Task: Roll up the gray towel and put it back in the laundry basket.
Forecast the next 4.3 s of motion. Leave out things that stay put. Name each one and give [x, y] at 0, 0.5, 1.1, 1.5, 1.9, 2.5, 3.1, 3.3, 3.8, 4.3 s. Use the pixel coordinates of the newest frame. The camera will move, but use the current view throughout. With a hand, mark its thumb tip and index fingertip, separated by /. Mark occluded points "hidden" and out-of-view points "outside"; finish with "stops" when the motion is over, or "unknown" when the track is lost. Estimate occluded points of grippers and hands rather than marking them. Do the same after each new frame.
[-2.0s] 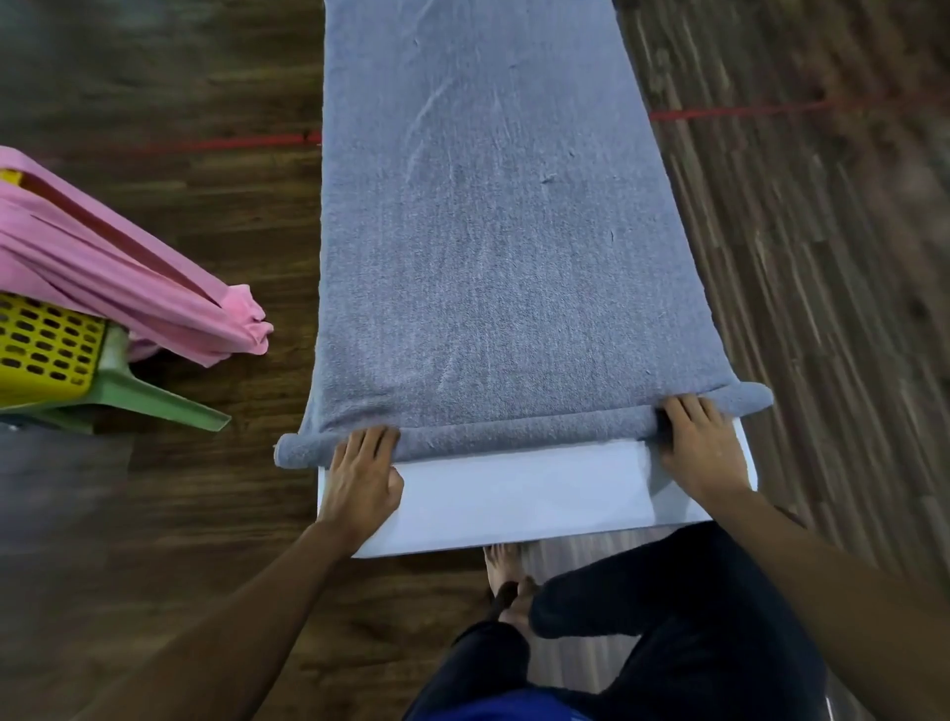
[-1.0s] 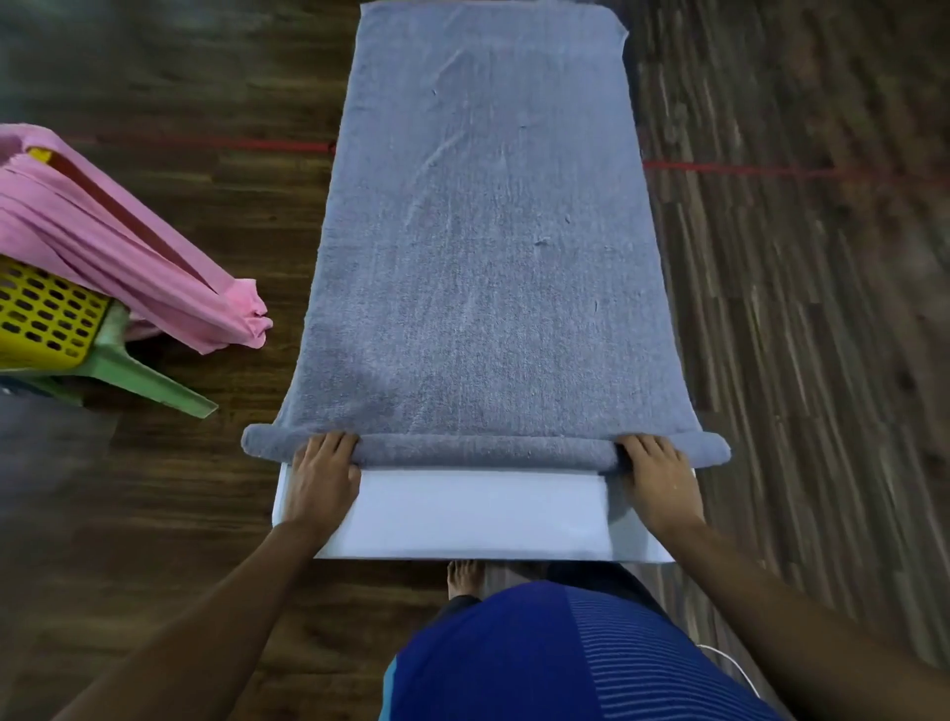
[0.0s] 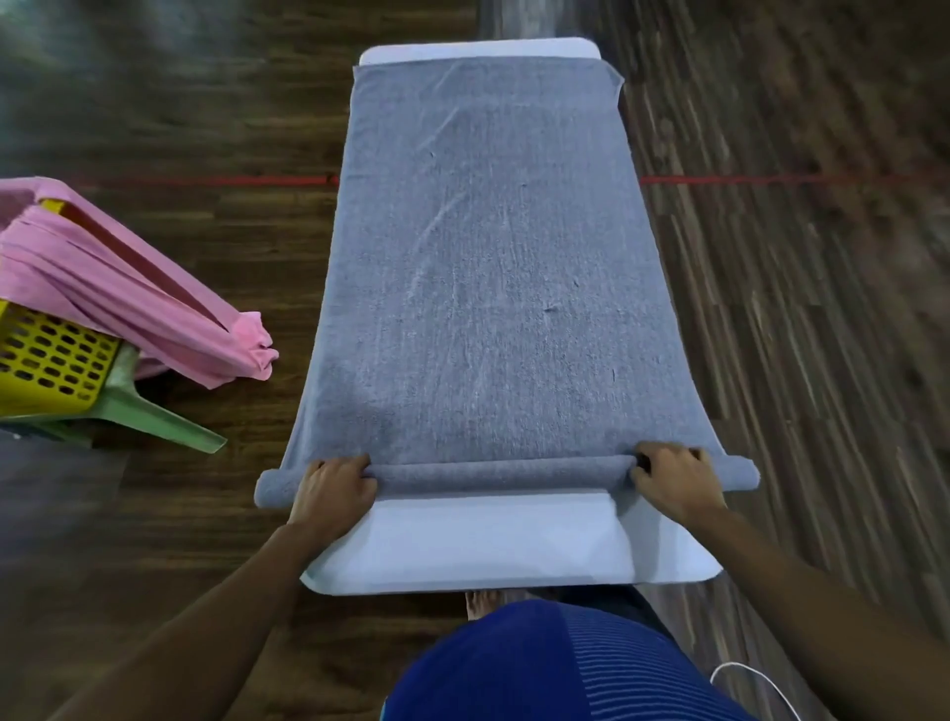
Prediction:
gray towel: [497, 275] [495, 269] [500, 281] [499, 293] [498, 288] [499, 298] [501, 317] [500, 311] [499, 323] [500, 321]
left hand: [367, 474]/[366, 482] [359, 491]/[365, 463] [364, 493]/[366, 466] [362, 473]/[365, 454] [356, 496]/[362, 456] [352, 455]/[353, 445] [369, 469]/[372, 467] [355, 457]/[357, 444] [360, 466]/[363, 470] [351, 500]/[358, 459]
right hand: [639, 469]/[638, 454] [652, 483]/[642, 455] [649, 506]/[642, 468] [642, 466]/[641, 449] [643, 497]/[636, 455] [652, 467]/[645, 447] [637, 468]/[642, 458] [656, 465]/[650, 452] [639, 460]/[637, 453] [654, 499]/[650, 461]

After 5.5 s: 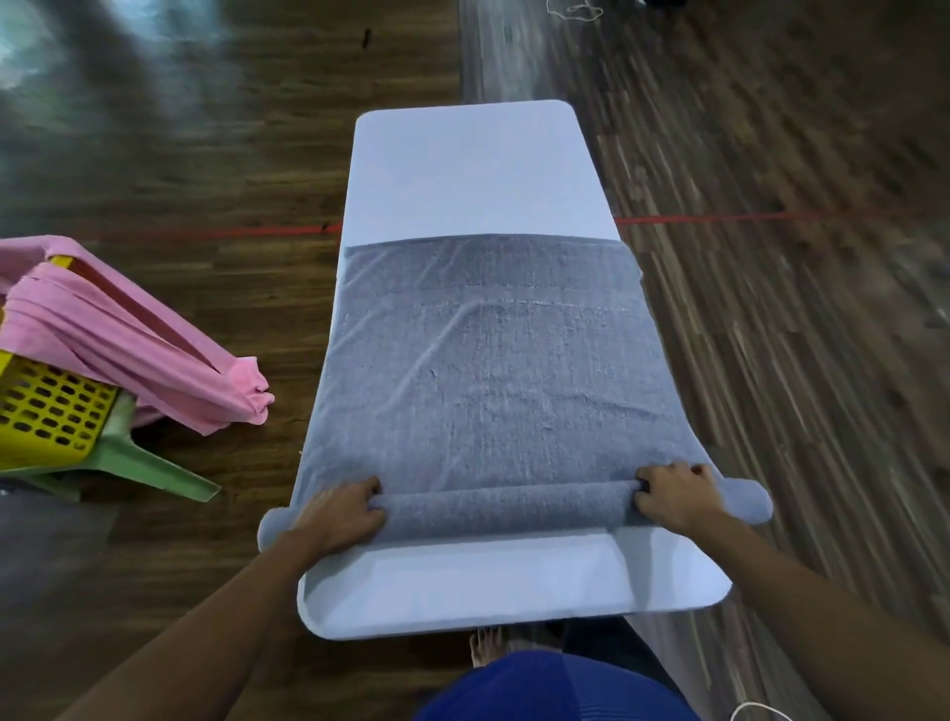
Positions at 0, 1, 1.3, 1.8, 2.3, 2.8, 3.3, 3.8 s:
gray towel: [502, 389] [505, 397] [502, 399] [508, 404] [505, 418] [508, 431] [511, 449] [510, 452]
left hand: [379, 508]/[375, 507] [367, 495]/[369, 481] [374, 549]/[378, 498] [365, 477]/[362, 462] [384, 502]/[375, 500] [395, 523]/[387, 490] [375, 487]/[372, 468] [388, 502]/[382, 489]
right hand: [642, 488]/[640, 482] [649, 481]/[649, 465] [646, 549]/[628, 504] [640, 472]/[642, 453] [633, 494]/[624, 473] [641, 519]/[627, 474] [635, 470]/[638, 449] [622, 491]/[620, 468]

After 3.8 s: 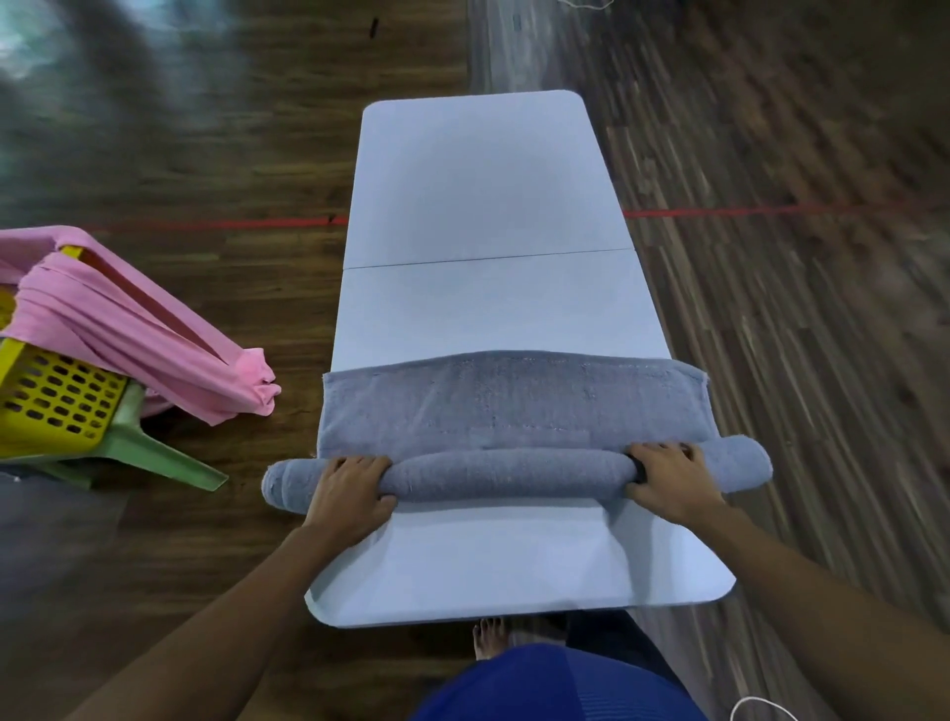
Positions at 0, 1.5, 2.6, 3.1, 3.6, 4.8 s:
gray towel: [515, 446] [510, 425] [514, 421] [519, 437] [499, 433] outside
left hand: [393, 493]/[388, 481] [392, 439]/[386, 415] [506, 441]/[490, 447] [430, 481]/[402, 446] [410, 484]/[384, 455] outside
right hand: [627, 487]/[624, 464] [625, 431]/[621, 400] [504, 413]/[568, 409] [500, 455]/[558, 398] [494, 445]/[526, 395] outside

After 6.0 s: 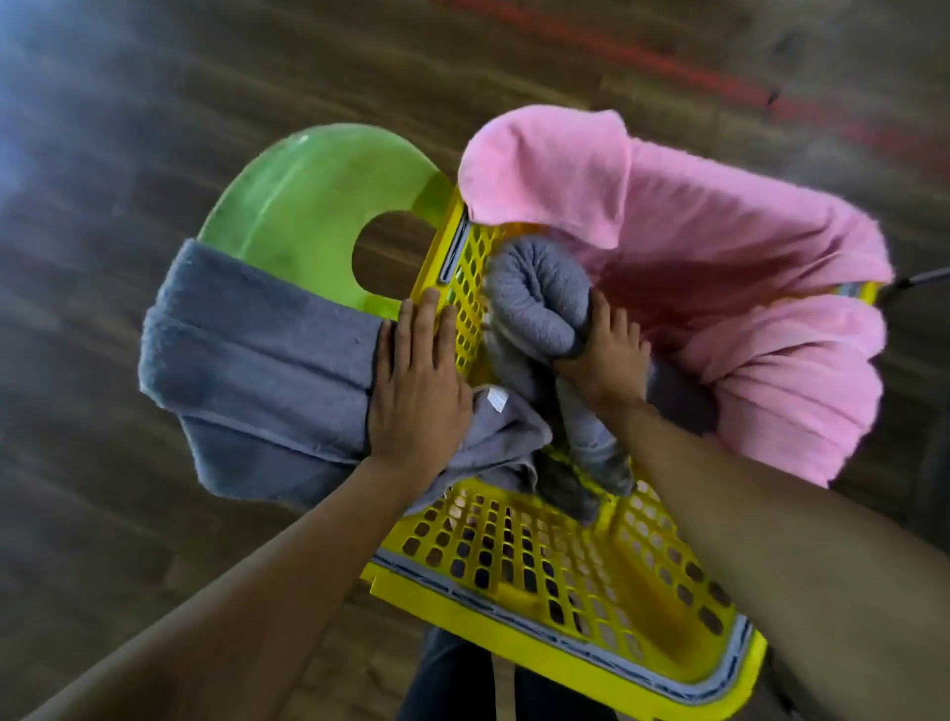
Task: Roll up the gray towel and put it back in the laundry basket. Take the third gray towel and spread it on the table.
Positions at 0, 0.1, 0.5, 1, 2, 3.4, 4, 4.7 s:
gray towel: [557, 342] [551, 340] [572, 357] hidden hidden hidden hidden hidden
gray towel: [312, 379] [312, 379] [312, 379] [332, 382] [351, 369] [311, 376] [315, 460] [274, 454]
left hand: [453, 372]/[445, 305] [455, 370]/[449, 306] [456, 376]/[451, 314] [323, 548]/[331, 502] [271, 521]/[286, 456] [155, 386]/[189, 386] [88, 374]/[4, 453] unknown
right hand: [550, 360]/[598, 293] [552, 363]/[603, 299] [550, 365]/[610, 305] [453, 522]/[452, 502] [343, 579]/[347, 549] [335, 448]/[386, 471] [136, 584]/[360, 488] unknown

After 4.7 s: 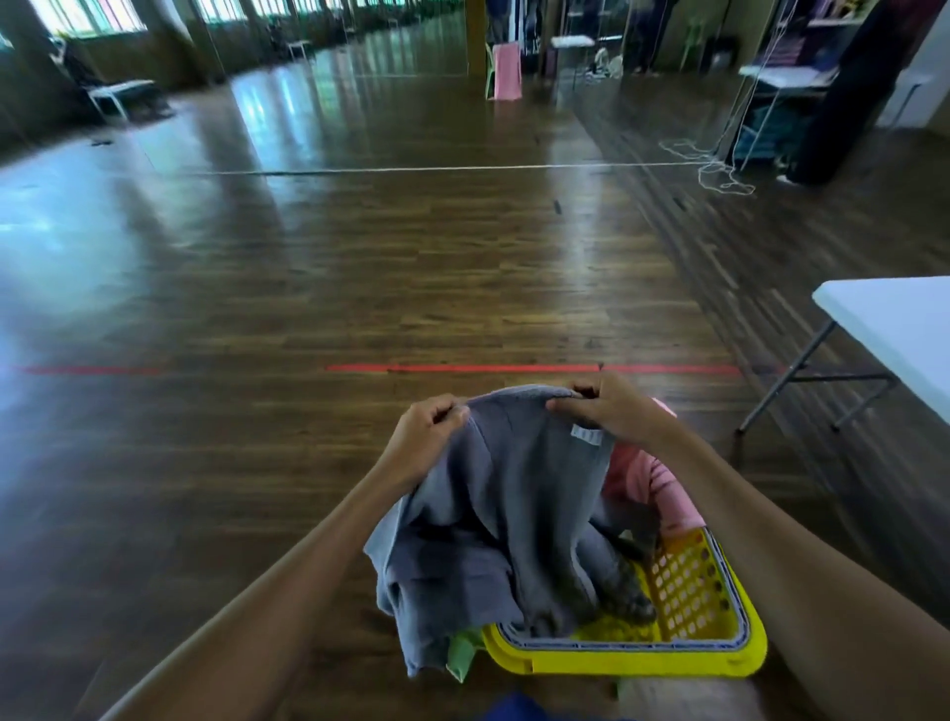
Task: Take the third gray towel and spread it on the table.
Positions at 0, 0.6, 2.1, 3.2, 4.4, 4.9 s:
gray towel: [490, 520] [481, 499] [473, 476] [480, 477] [446, 470] [428, 517]
left hand: [467, 414]/[474, 422] [467, 380]/[477, 395] [408, 317]/[407, 342] [457, 327]/[460, 357] [389, 308]/[362, 350] [337, 349]/[324, 398]
right hand: [543, 406]/[579, 414] [538, 385]/[535, 387] [529, 355]/[540, 377] [492, 337]/[510, 354] [515, 324]/[528, 343] [476, 377]/[483, 387]

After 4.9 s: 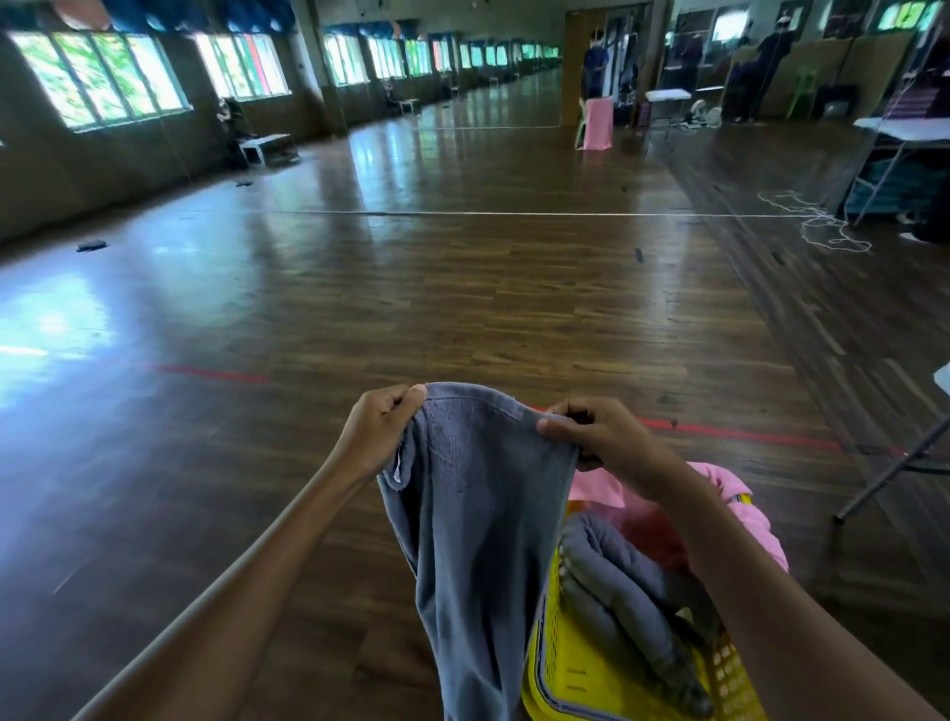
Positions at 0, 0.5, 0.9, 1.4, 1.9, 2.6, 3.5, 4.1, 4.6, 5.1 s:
gray towel: [482, 543] outside outside outside outside outside outside outside outside outside
left hand: [425, 385]/[408, 424] [506, 570]/[467, 646] outside outside outside outside outside outside outside outside
right hand: [539, 424]/[544, 434] [650, 580]/[660, 601] outside outside outside outside outside outside outside outside

